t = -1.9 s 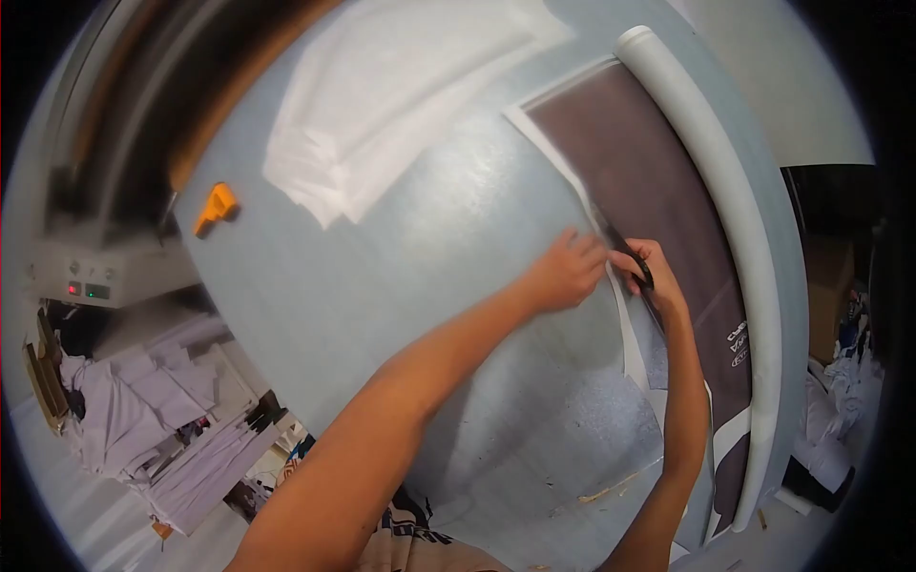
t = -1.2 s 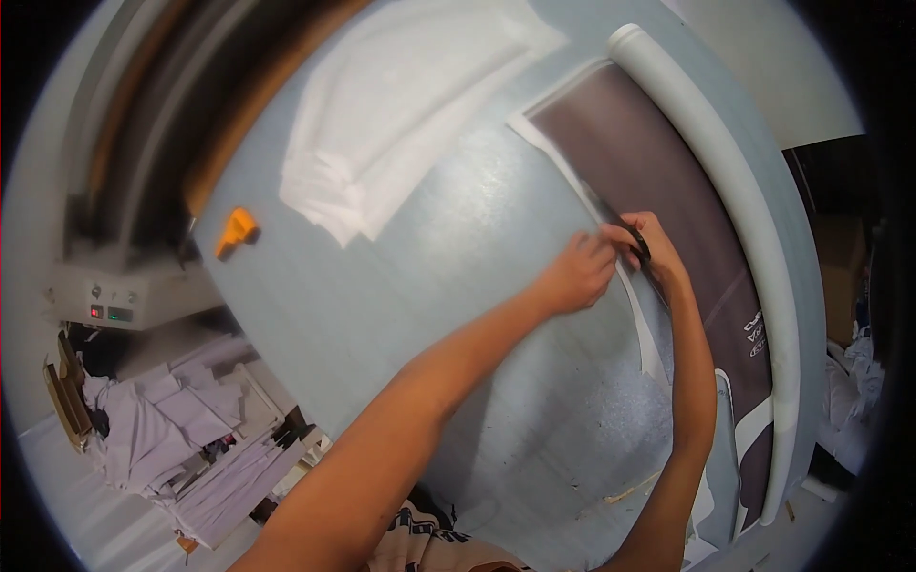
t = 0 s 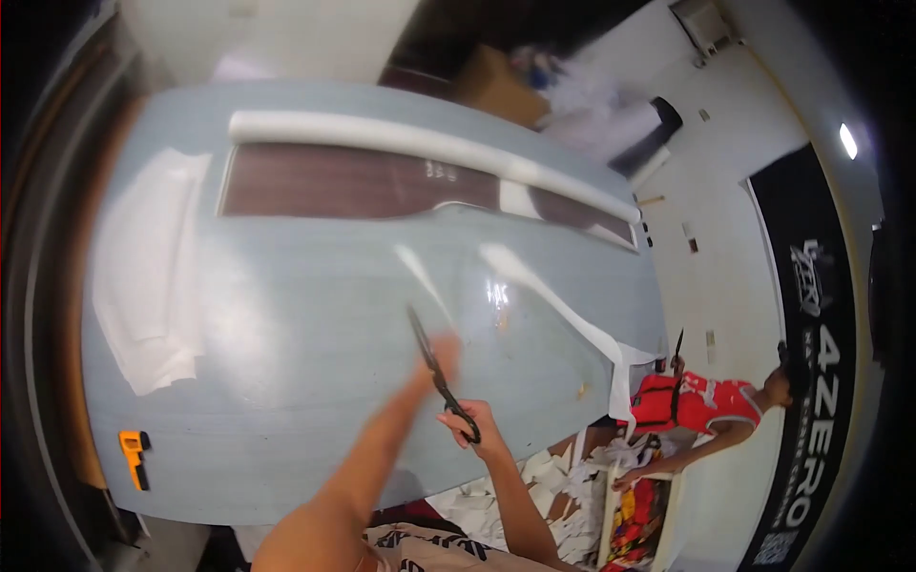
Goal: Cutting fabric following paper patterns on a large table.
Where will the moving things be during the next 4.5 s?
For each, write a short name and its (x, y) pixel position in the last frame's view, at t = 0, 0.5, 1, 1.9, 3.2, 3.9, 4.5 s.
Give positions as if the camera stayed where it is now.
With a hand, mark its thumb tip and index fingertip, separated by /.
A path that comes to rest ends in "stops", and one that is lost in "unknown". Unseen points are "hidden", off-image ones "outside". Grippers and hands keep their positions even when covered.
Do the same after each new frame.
large black scissors: (439, 380) (505, 437) (410, 460) (232, 481) (278, 501) stops
roll of brown printed pattern paper: (437, 174) (437, 174) (437, 174) (437, 174) (437, 174) (461, 213) (447, 216)
left hand: (441, 335)/(433, 310) (385, 378)/(383, 374) (290, 429)/(302, 425) (233, 478)/(214, 462) (467, 379)/(455, 355) (506, 349)/(489, 338) (501, 351)/(484, 339)
right hand: (431, 414)/(445, 422) (496, 472)/(504, 480) (412, 493)/(424, 487) (435, 496)/(460, 461) (508, 405)/(502, 404) (529, 220)/(526, 223) (528, 234)/(524, 238)

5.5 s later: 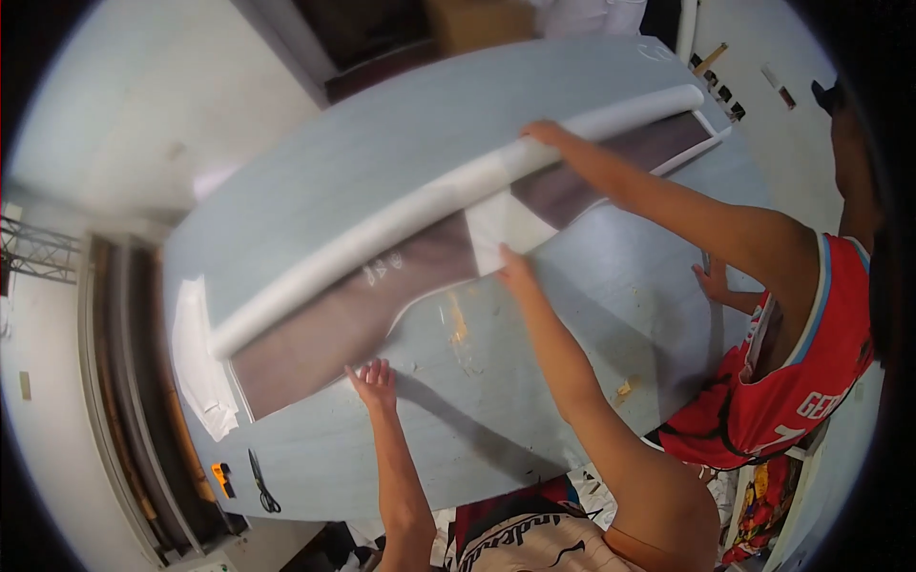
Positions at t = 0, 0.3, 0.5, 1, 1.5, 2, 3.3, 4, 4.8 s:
roll of brown printed pattern paper: (451, 236) (454, 277) (445, 315) (478, 352) (459, 354) (474, 337) (444, 295) (476, 300) (470, 319)
left hand: (346, 366)/(366, 362) (349, 382)/(370, 380) (359, 386)/(377, 390) (384, 423)/(395, 424) (403, 431)/(406, 430) (405, 427)/(410, 426) (420, 448)/(423, 448) (429, 461)/(436, 460) (429, 466)/(437, 466)
right hand: (500, 242)/(499, 247) (507, 273)/(502, 281) (523, 310)/(520, 311) (538, 370)/(535, 372) (543, 376)/(539, 380) (540, 380)/(538, 382) (545, 386)/(544, 392) (551, 396)/(552, 403) (550, 402)/(548, 409)

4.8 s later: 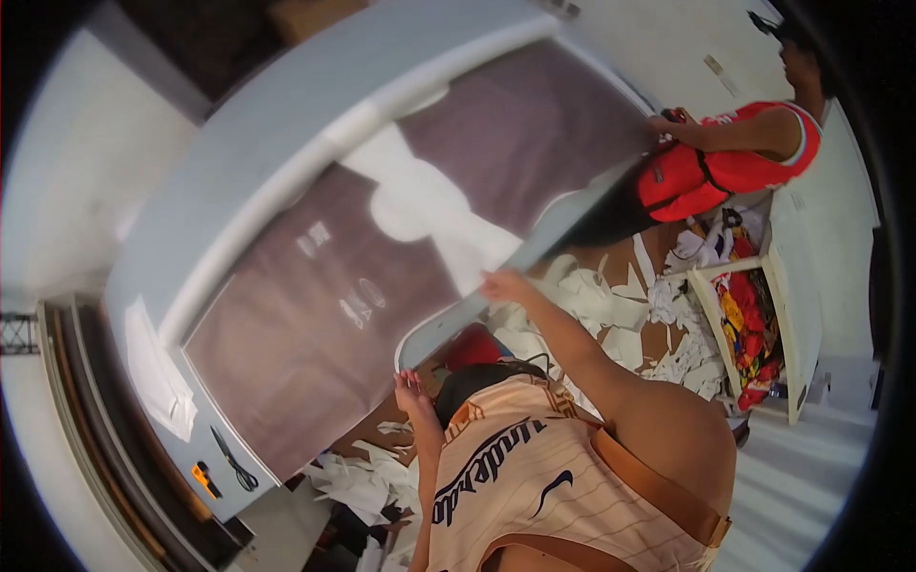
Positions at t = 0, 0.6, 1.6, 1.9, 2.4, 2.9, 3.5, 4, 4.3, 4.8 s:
large black scissors: (233, 462) (233, 462) (233, 462) (233, 462) (233, 462) (233, 462) (237, 474) (306, 483) (396, 469) (535, 368)
roll of brown printed pattern paper: (389, 229) (396, 229) (387, 229) (371, 237) (372, 227) stops
left hand: (392, 374)/(399, 372) (394, 387)/(404, 382) (425, 438)/(428, 442) (429, 435)/(434, 438) (415, 423)/(415, 431) (279, 490)/(273, 492) (246, 477)/(241, 476) (304, 475)/(301, 457) (399, 468)/(397, 459) (477, 359)/(481, 358)
right hand: (482, 273)/(483, 282) (452, 265)/(457, 272) (316, 127)/(323, 102) (305, 125)/(310, 100) (308, 248)/(301, 235) (363, 327)/(358, 319) (368, 464)/(363, 442) (343, 513)/(341, 497) (417, 496)/(417, 485) (530, 394)/(540, 395)

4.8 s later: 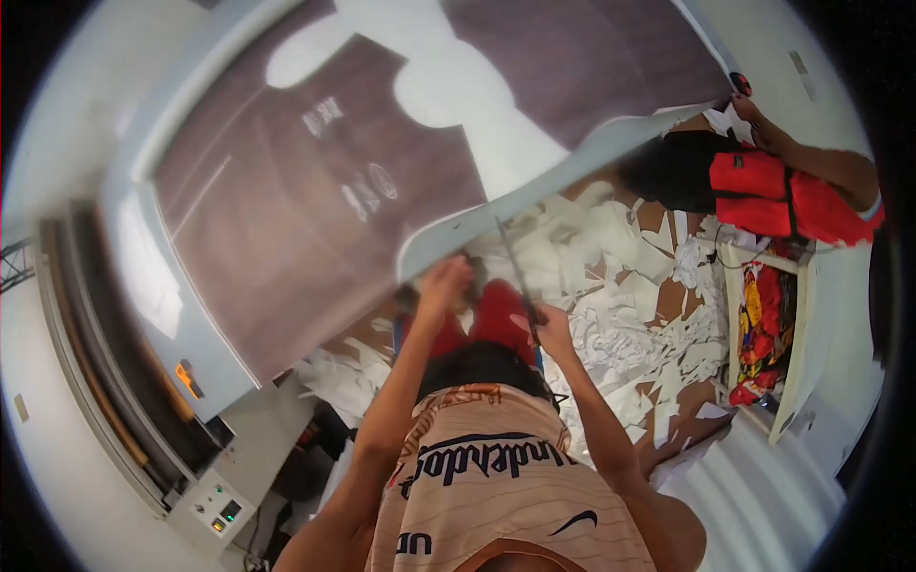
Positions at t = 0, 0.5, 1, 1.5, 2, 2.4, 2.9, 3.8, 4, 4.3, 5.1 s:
large black scissors: (522, 286) (502, 238) (499, 231) (494, 204) (482, 177) (476, 150) (458, 96) (425, 53) (413, 44) (400, 34) (390, 4)
roll of brown printed pattern paper: (386, 122) (399, 135) (399, 135) (404, 138) (404, 142) (406, 138) (413, 118) (412, 116) (410, 115) (411, 110) (409, 104)
left hand: (454, 260)/(461, 260) (476, 197)/(482, 207) (480, 198)/(480, 208) (479, 201)/(479, 210) (475, 201)/(479, 209) (474, 201)/(476, 210) (475, 195)/(480, 203) (471, 189)/(481, 196) stops
right hand: (511, 317)/(524, 321) (500, 266)/(507, 276) (497, 262)/(507, 272) (494, 234)/(497, 243) (482, 201)/(488, 212) (476, 173)/(492, 185) (462, 120)/(480, 131) (425, 66)/(442, 73) (413, 56)/(429, 63) (396, 43)/(418, 47) outside/(417, 3)

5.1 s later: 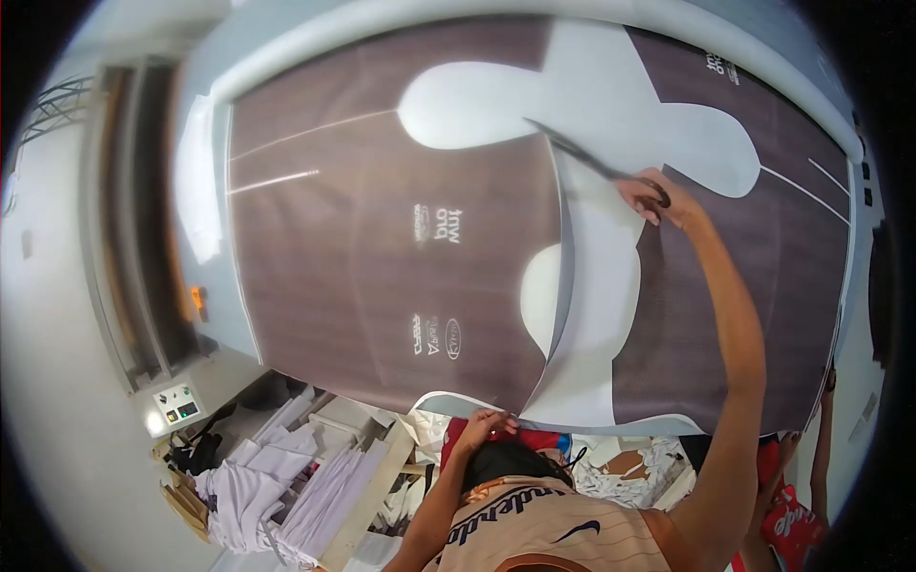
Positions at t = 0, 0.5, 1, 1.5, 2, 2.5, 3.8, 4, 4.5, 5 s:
large black scissors: (604, 169) (585, 165) (600, 141) (590, 123) (566, 124) (524, 134) (428, 167) stops
roll of brown printed pattern paper: (537, 229) (535, 236) (536, 239) (532, 236) (532, 234) (506, 232) (458, 228) stops
right hand: (624, 180)/(633, 202) (604, 184)/(621, 207) (629, 159)/(648, 159) (627, 137)/(636, 132) (591, 133)/(608, 136) (552, 150)/(569, 144) (436, 196)/(461, 207) (433, 195)/(457, 209) stops

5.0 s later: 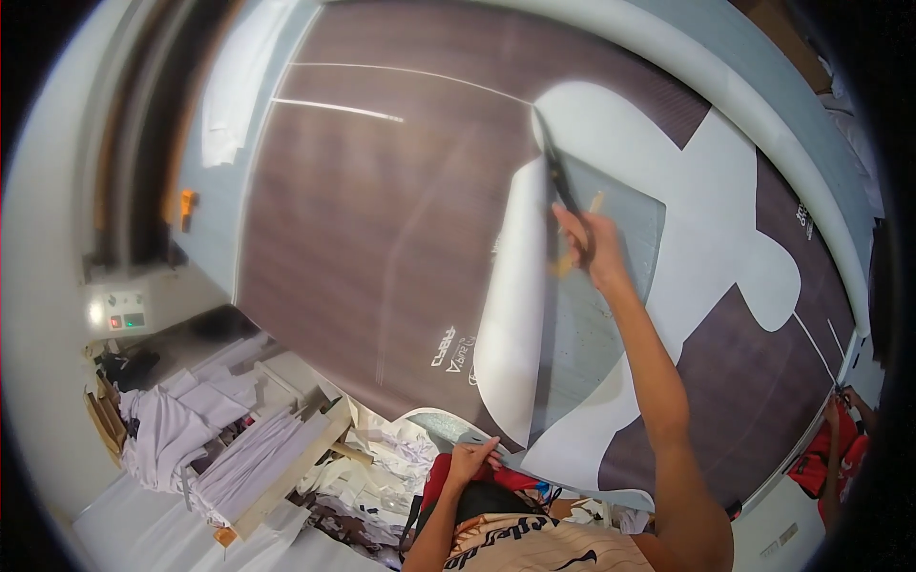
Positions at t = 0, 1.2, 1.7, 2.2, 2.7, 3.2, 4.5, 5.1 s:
large black scissors: (558, 176) (603, 148) (613, 150) (604, 135) (578, 122) (545, 110) (446, 80) (389, 72)
roll of brown printed pattern paper: (525, 243) (529, 242) (533, 244) (532, 237) (524, 233) (509, 233) (477, 210) (463, 198)
right hand: (560, 210)/(569, 234) (616, 157)/(639, 189) (620, 165)/(646, 180) (616, 153)/(642, 162) (589, 138)/(617, 147) (555, 123)/(583, 132) (450, 90)/(485, 93) (399, 78)/(434, 77)

